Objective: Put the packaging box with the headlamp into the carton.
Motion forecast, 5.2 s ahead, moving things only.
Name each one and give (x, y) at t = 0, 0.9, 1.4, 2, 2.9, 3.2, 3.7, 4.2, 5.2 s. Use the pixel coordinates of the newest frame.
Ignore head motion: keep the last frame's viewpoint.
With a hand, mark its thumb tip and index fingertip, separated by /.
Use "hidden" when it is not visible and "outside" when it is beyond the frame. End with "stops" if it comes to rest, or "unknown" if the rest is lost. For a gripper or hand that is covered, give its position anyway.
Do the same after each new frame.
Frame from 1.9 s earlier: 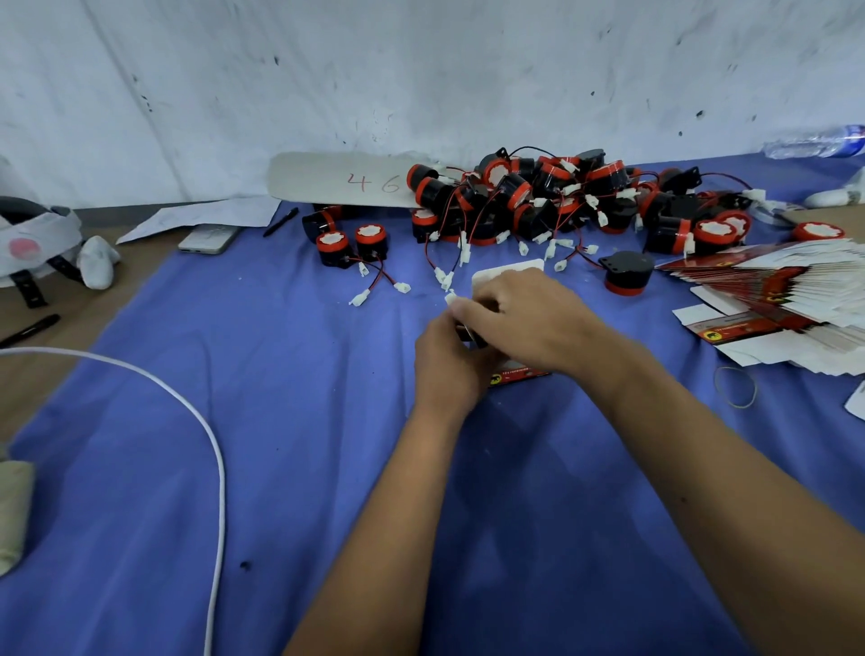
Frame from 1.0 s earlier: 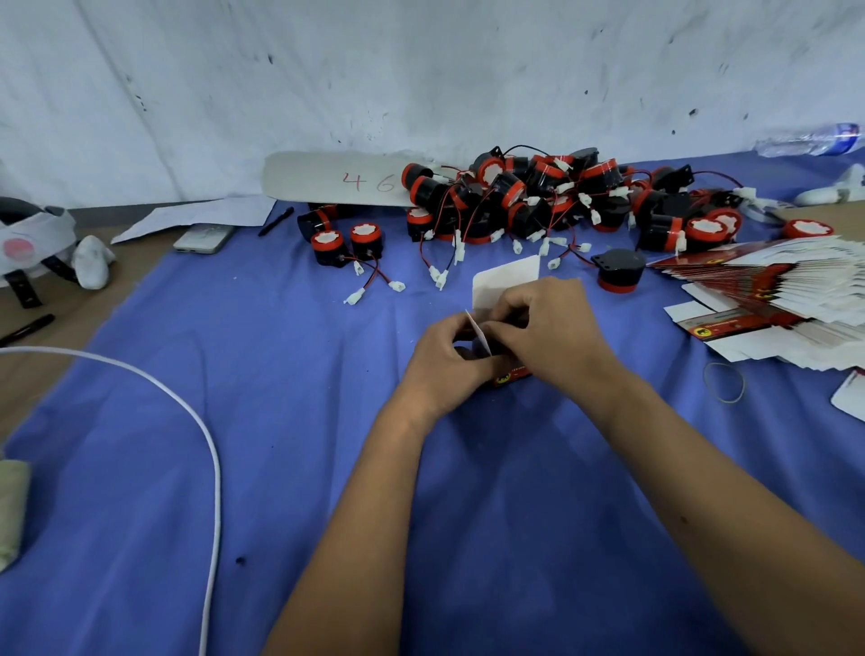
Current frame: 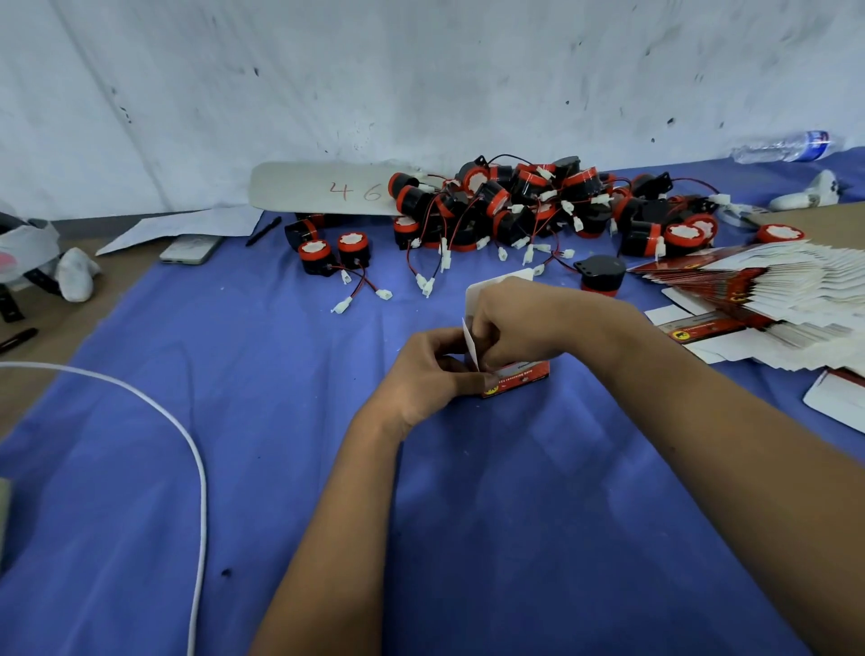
red and white packaging box: (507, 354) (515, 350) (501, 352) (502, 365) (501, 363) (502, 364) (501, 360) (496, 361) (489, 363)
left hand: (491, 383)/(493, 353) (494, 315)/(490, 346) (491, 336)/(483, 325) (485, 364)/(491, 355) (491, 395)/(484, 329) (497, 391)/(491, 334) (491, 365)/(477, 330) (485, 371)/(492, 347) (496, 366)/(490, 341)
right hand: (486, 360)/(493, 362) (549, 258)/(550, 265) (518, 334)/(507, 314) (498, 373)/(508, 349) (490, 386)/(480, 337) (501, 360)/(485, 328) (506, 362)/(496, 341) (516, 356)/(508, 344) (520, 355)/(516, 350)

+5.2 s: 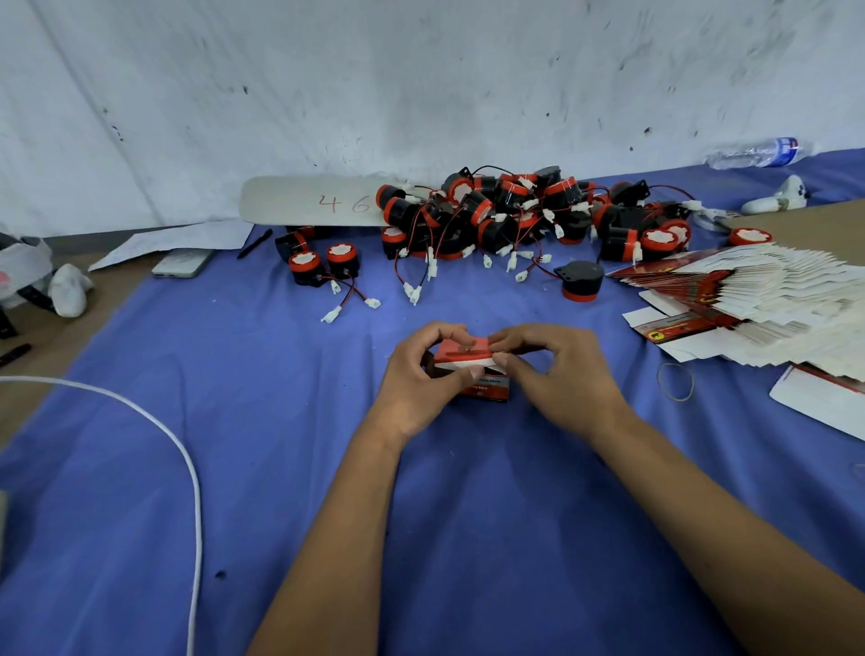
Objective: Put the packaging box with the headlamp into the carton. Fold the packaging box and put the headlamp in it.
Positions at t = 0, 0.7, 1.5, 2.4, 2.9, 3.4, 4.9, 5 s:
left hand: (478, 370)/(472, 345) (475, 370)/(480, 346) (470, 384)/(474, 366) unknown
right hand: (501, 358)/(497, 353) (502, 365)/(501, 360) (491, 373)/(492, 362) unknown

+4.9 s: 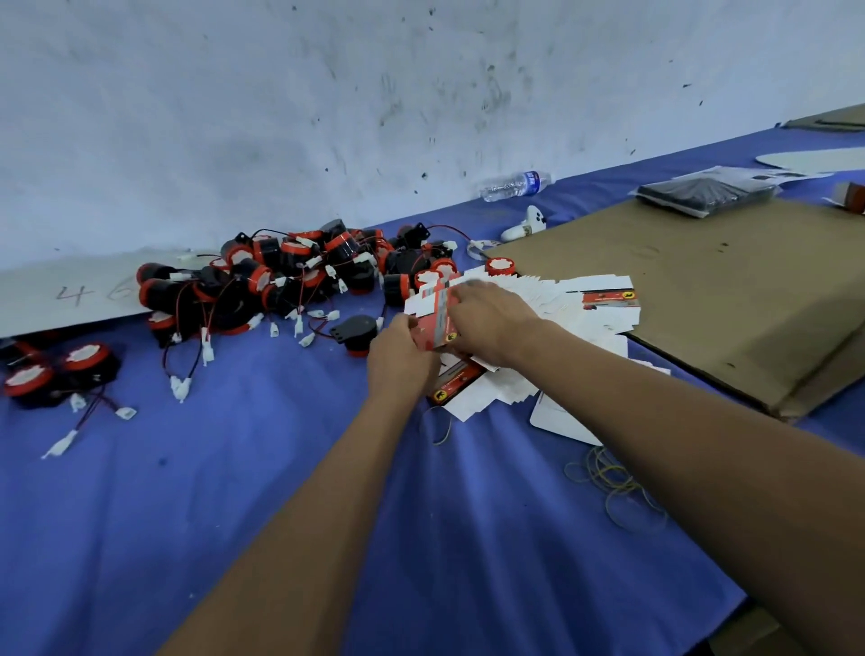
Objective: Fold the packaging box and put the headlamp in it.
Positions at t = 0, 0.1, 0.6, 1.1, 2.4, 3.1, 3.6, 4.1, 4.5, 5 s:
red and white packaging box: (432, 317) (429, 312) (331, 360) (196, 472) (202, 447) (192, 467) (192, 477) (184, 468) (215, 450) (198, 445)
left hand: (426, 352)/(419, 330) (408, 334)/(399, 314) (290, 352)/(309, 354) (158, 445)/(193, 439) (218, 464)/(219, 439) (178, 455)/(174, 405) (205, 458)/(213, 407) (196, 461)/(201, 408) (131, 418)/(202, 398) (193, 446)/(189, 403)
right hand: (447, 338)/(457, 314) (457, 323)/(461, 316) (374, 355)/(370, 356) (171, 560)/(185, 421) (177, 469)/(205, 446) (158, 517)/(208, 470) (155, 572)/(173, 479) (137, 543)/(188, 434) (228, 457)/(232, 386) (198, 479)/(187, 400)

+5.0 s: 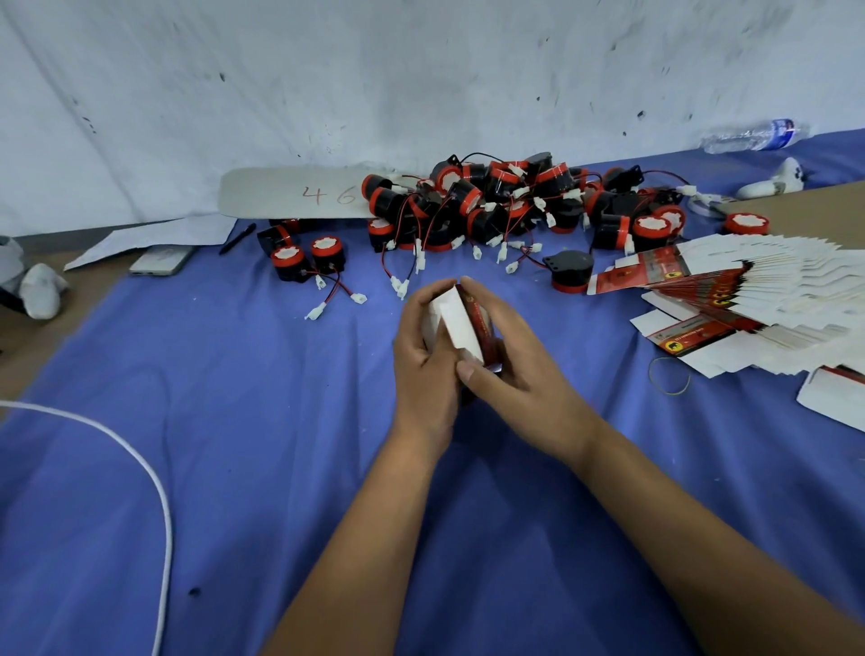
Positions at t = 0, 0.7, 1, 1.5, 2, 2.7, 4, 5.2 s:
red and white packaging box: (462, 329) (491, 330) (478, 330) (488, 330) (491, 330) (490, 342) (502, 340) (463, 343)
left hand: (449, 330)/(458, 290) (474, 343)/(475, 278) (489, 363)/(466, 284) (491, 359)/(475, 285) (487, 357)/(476, 287) (513, 377)/(481, 294) (488, 351)/(492, 305) (421, 336)/(429, 330)
right hand: (465, 357)/(465, 284) (479, 316)/(488, 298) (481, 337)/(484, 303) (490, 332)/(491, 298) (495, 332)/(495, 297) (506, 352)/(493, 320) (496, 357)/(496, 324) (567, 290)/(546, 237)

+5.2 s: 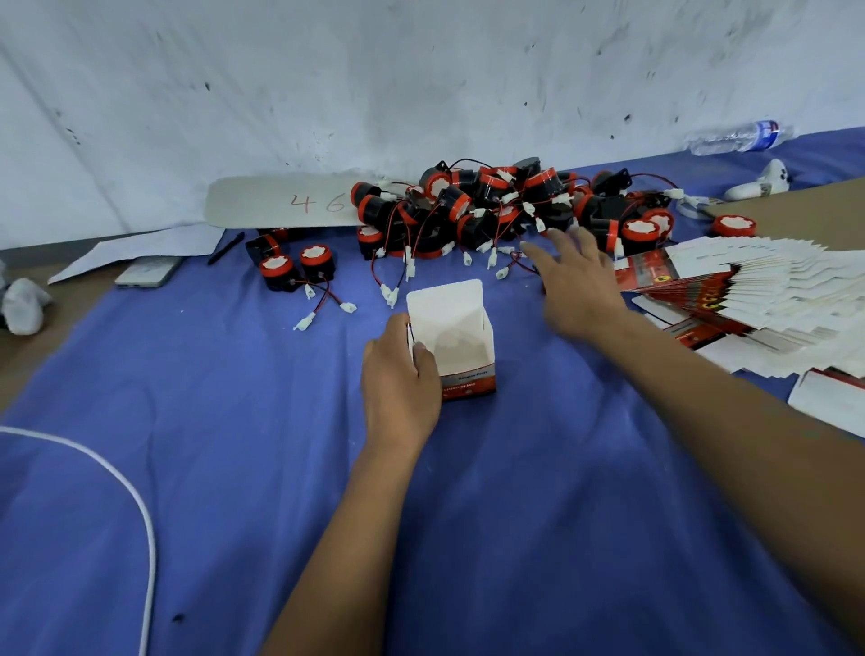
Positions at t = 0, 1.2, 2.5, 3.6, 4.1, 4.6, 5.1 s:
red and white packaging box: (453, 352) (410, 344) (438, 345) (462, 364) (455, 368) (451, 345) (455, 350)
red and black headlamp: hidden (476, 309) (433, 350) (463, 363) hidden hidden hidden
left hand: (410, 346)/(418, 340) (363, 351)/(370, 338) (433, 335)/(414, 342) (450, 355)/(448, 342) (438, 355)/(436, 361) (438, 351)/(428, 358) (449, 361)/(435, 362)
right hand: (558, 295)/(535, 243) (452, 330)/(474, 296) (477, 319)/(487, 310) (452, 326)/(456, 315) (459, 302)/(450, 294) (453, 324)/(449, 340) (427, 343)/(441, 360)

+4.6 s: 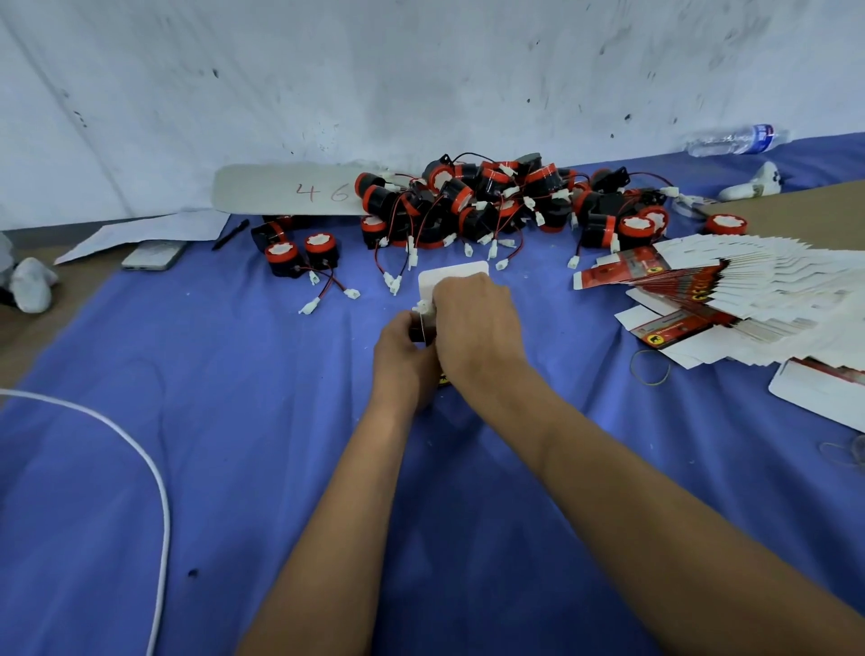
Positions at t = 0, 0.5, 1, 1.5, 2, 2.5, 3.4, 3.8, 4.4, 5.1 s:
red and white packaging box: (453, 329) (456, 334) (457, 335) (459, 339) (459, 338) (464, 337) (471, 332) (476, 346) (470, 370) (472, 363)
left hand: (440, 336)/(431, 340) (450, 344)/(437, 345) (441, 341)/(431, 347) (443, 330)/(436, 340) (451, 345)/(443, 337) (444, 379)/(459, 332) (460, 317)/(460, 342) (460, 341)/(465, 331) (435, 357)/(462, 345) (465, 397)/(454, 338)
right hand: (455, 309)/(451, 323) (429, 326)/(442, 343) (420, 333)/(439, 364) (444, 335)/(431, 327) (439, 331)/(440, 333) (453, 345)/(460, 354) (469, 337)/(478, 359) (513, 315)/(494, 312) (476, 370)/(467, 345) (461, 378)/(457, 339)

